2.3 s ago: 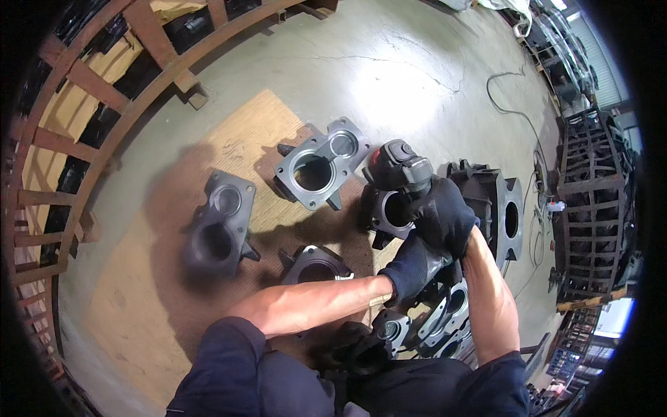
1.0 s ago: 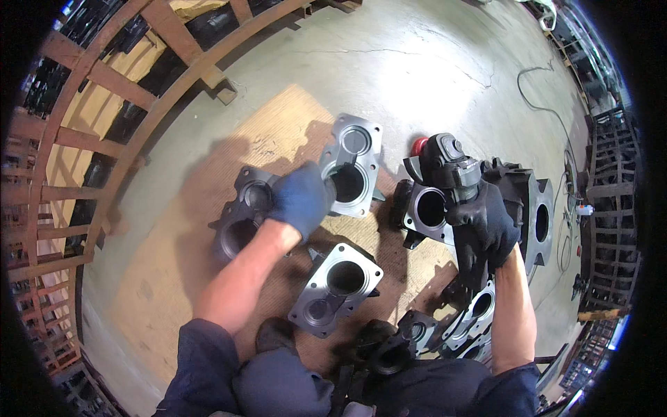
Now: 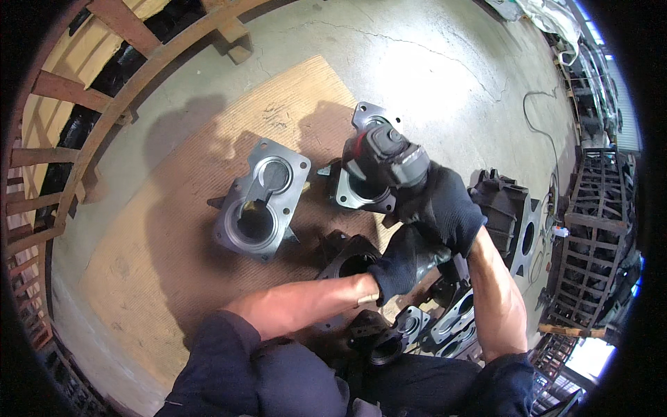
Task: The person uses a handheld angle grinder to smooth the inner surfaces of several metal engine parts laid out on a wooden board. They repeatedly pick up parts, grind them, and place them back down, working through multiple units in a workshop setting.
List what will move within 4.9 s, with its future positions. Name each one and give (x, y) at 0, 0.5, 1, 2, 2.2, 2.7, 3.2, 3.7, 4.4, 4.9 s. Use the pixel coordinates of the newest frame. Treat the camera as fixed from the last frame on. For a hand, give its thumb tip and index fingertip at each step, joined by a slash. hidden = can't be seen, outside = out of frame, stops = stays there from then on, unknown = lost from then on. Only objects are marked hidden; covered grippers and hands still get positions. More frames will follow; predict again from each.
angle grinder with red hub: (401, 169) (406, 160) (389, 134) (424, 143) (428, 149) (427, 158) (299, 172) (396, 190) (556, 289) (512, 292)
left hand: (441, 249)/(445, 237) (449, 243)/(453, 222) (443, 214)/(447, 192) (463, 221)/(462, 202) (459, 231)/(461, 202) (463, 221)/(468, 208) (345, 300)/(363, 263) (410, 284)/(422, 272) (529, 310)/(523, 291) (477, 348)/(476, 330)
right hand: (403, 210)/(410, 181) (406, 193)/(410, 171) (392, 159)/(395, 148) (421, 174)/(426, 166) (424, 176)/(428, 170) (422, 195)/(424, 185) (310, 213)/(323, 195) (389, 240)/(400, 213) (569, 288)/(564, 270) (514, 308)/(503, 294)

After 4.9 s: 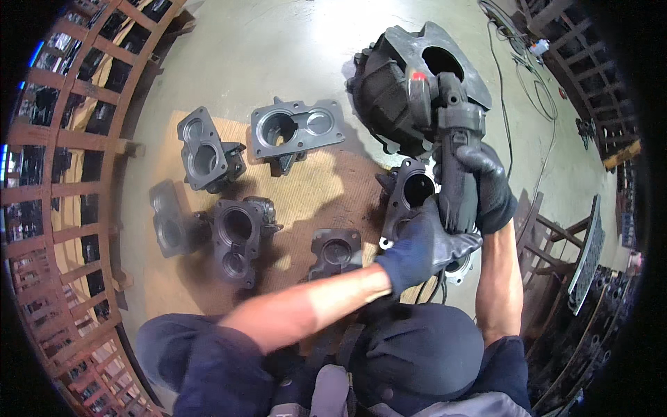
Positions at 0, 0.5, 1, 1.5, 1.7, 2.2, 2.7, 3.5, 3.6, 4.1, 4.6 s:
angle grinder with red hub: (456, 136) (433, 157) (428, 153) (406, 157) (402, 154) (404, 149) (436, 167) (417, 155) (414, 169) (488, 271) hidden
left hand: (470, 242)/(459, 217) (440, 213)/(456, 201) (464, 232)/(451, 203) (458, 244)/(451, 211) (456, 243)/(450, 211) (457, 235)/(453, 213) (469, 257)/(461, 221) (447, 245)/(426, 204) (446, 258)/(437, 224) (444, 397)/(444, 367) (147, 384)/(146, 375)
right hand: (464, 152)/(444, 147) (414, 176)/(429, 153) (416, 182)/(419, 155) (393, 194)/(397, 176) (398, 201)/(392, 182) (398, 196)/(392, 177) (416, 200)/(424, 175) (393, 175)/(396, 166) (387, 192)/(399, 174) (479, 329)/(486, 300) unknown

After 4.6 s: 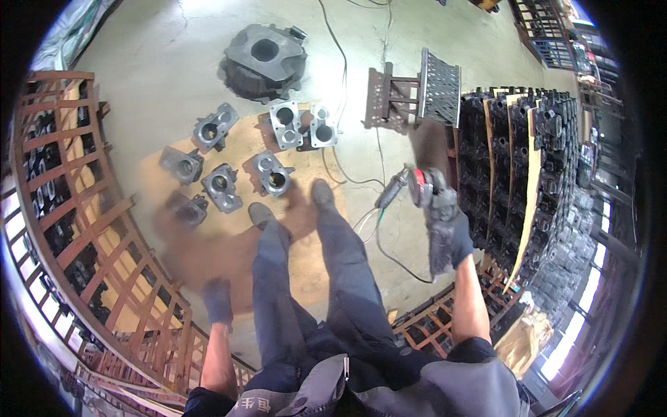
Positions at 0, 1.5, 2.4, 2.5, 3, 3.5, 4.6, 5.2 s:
angle grinder with red hub: (440, 214) (370, 136) (361, 141) stops
black flanged metal casting: (182, 165) (182, 165) (182, 165) (182, 165) (182, 165) (182, 165) (188, 163) (188, 95)
black flanged metal casting: (215, 126) (215, 126) (215, 126) (215, 126) (215, 126) (207, 128) (211, 93) (211, 93)
black flanged metal casting: (271, 173) (263, 169) (250, 128) stops
left hand: (225, 283)/(223, 282) (272, 187)/(272, 187) (256, 157)/(254, 149) (269, 173)/(264, 161) (226, 291)/(218, 286) (209, 204)/(202, 196) (192, 207)/(188, 198) (189, 209)/(186, 201)
right hand: (432, 222)/(437, 205) (374, 134)/(370, 137) (386, 181)/(388, 179) (383, 184)/(384, 182) (295, 164)/(299, 160) (207, 126)/(201, 111) (177, 158)/(187, 150) (186, 93)/(190, 83)

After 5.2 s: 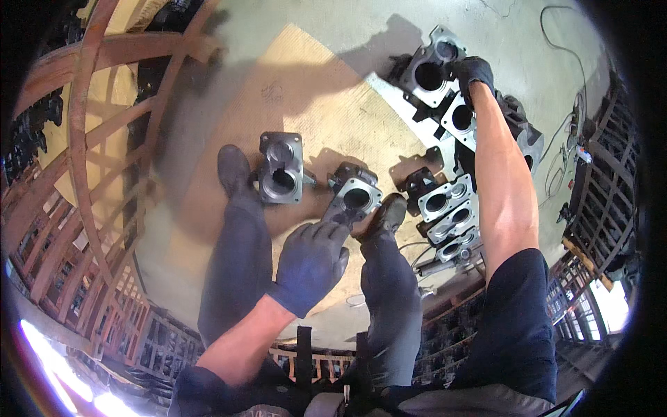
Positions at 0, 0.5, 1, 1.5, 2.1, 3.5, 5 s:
black flanged metal casting: (432, 68) (434, 54) stops
black flanged metal casting: (281, 168) (281, 168) (281, 168) (275, 171) (360, 80) (372, 74) (372, 74)
black flanged metal casting: (351, 204) (346, 199) (377, 138) (409, 111) stops
black flanged metal casting: (444, 197) (444, 197) (444, 197) (444, 197) hidden (472, 173) (465, 187)
left hand: (343, 252)/(344, 229) (342, 251)/(344, 230) (342, 254)/(341, 236) (327, 255)/(326, 238) (326, 257)/(324, 240) (349, 259)/(349, 246) (336, 367)/(328, 349)
right hand: (445, 74)/(457, 74) (354, 189)/(360, 178) (389, 121)/(393, 117) (280, 158)/(290, 150) (371, 65)/(386, 61) (440, 168)/(440, 164) (438, 264)/(436, 265)

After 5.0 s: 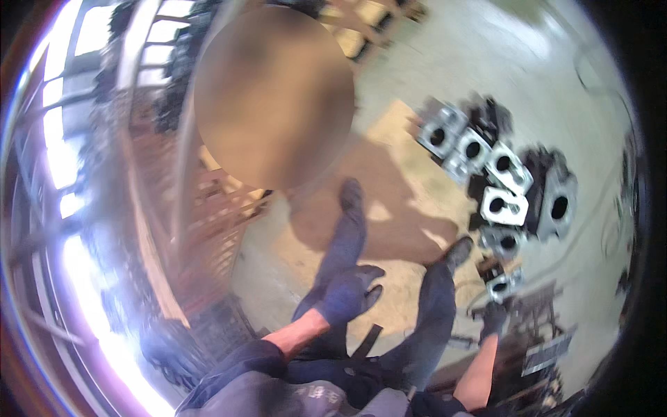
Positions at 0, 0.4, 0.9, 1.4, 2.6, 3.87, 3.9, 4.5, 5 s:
black flanged metal casting: hidden hidden (215, 60) (215, 60) (226, 58) (164, 161) (163, 164) (162, 180) (138, 130)
black flanged metal casting: hidden (239, 21) (239, 21) (239, 21) (239, 21) (249, 17) (251, 19) (255, 0) outside
left hand: (380, 288)/(381, 274) (277, 271)/(280, 264) (189, 222)/(190, 214) (196, 209)/(196, 203) (224, 49)/(215, 53) (138, 160)/(140, 162) (137, 161)/(138, 164) (135, 179)/(136, 178) (111, 141)/(112, 128)
right hand: (490, 305)/(489, 304) (484, 326)/(488, 325) (453, 292)/(456, 289) (474, 57)/(479, 55) (267, 20)/(274, 17) (238, 17)/(239, 9) (240, 17)/(243, 11) outside outside

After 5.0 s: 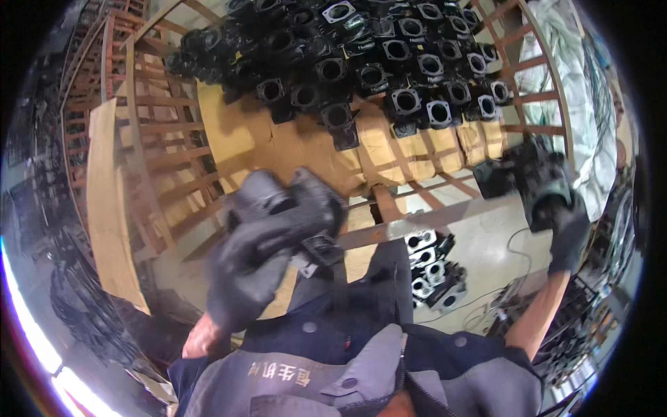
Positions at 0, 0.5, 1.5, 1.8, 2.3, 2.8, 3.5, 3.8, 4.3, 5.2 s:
black flanged metal casting: (290, 217) (451, 319) (397, 217) (392, 212) (390, 212) (390, 213) (386, 215) (380, 215) (382, 222) hidden
black flanged metal casting: (529, 182) (437, 327) (384, 256) (384, 241) (377, 249) (382, 243) (384, 237) (383, 236) (390, 241) hidden
left hand: (282, 257)/(280, 229) (414, 325)/(432, 314) (391, 223)/(395, 218) (385, 219)/(389, 216) (386, 219)/(389, 212) (387, 219)/(389, 212) (381, 223)/(383, 216) (374, 227)/(378, 217) (384, 237)/(383, 232) (366, 118)/(352, 111)
right hand: (559, 200)/(564, 188) (447, 335)/(454, 330) (383, 260)/(383, 259) (384, 245)/(386, 241) (376, 255)/(377, 257) (371, 253)/(369, 252) (367, 238)/(366, 234) (364, 236)/(363, 232) (364, 245)/(362, 237) (470, 166)/(476, 159)

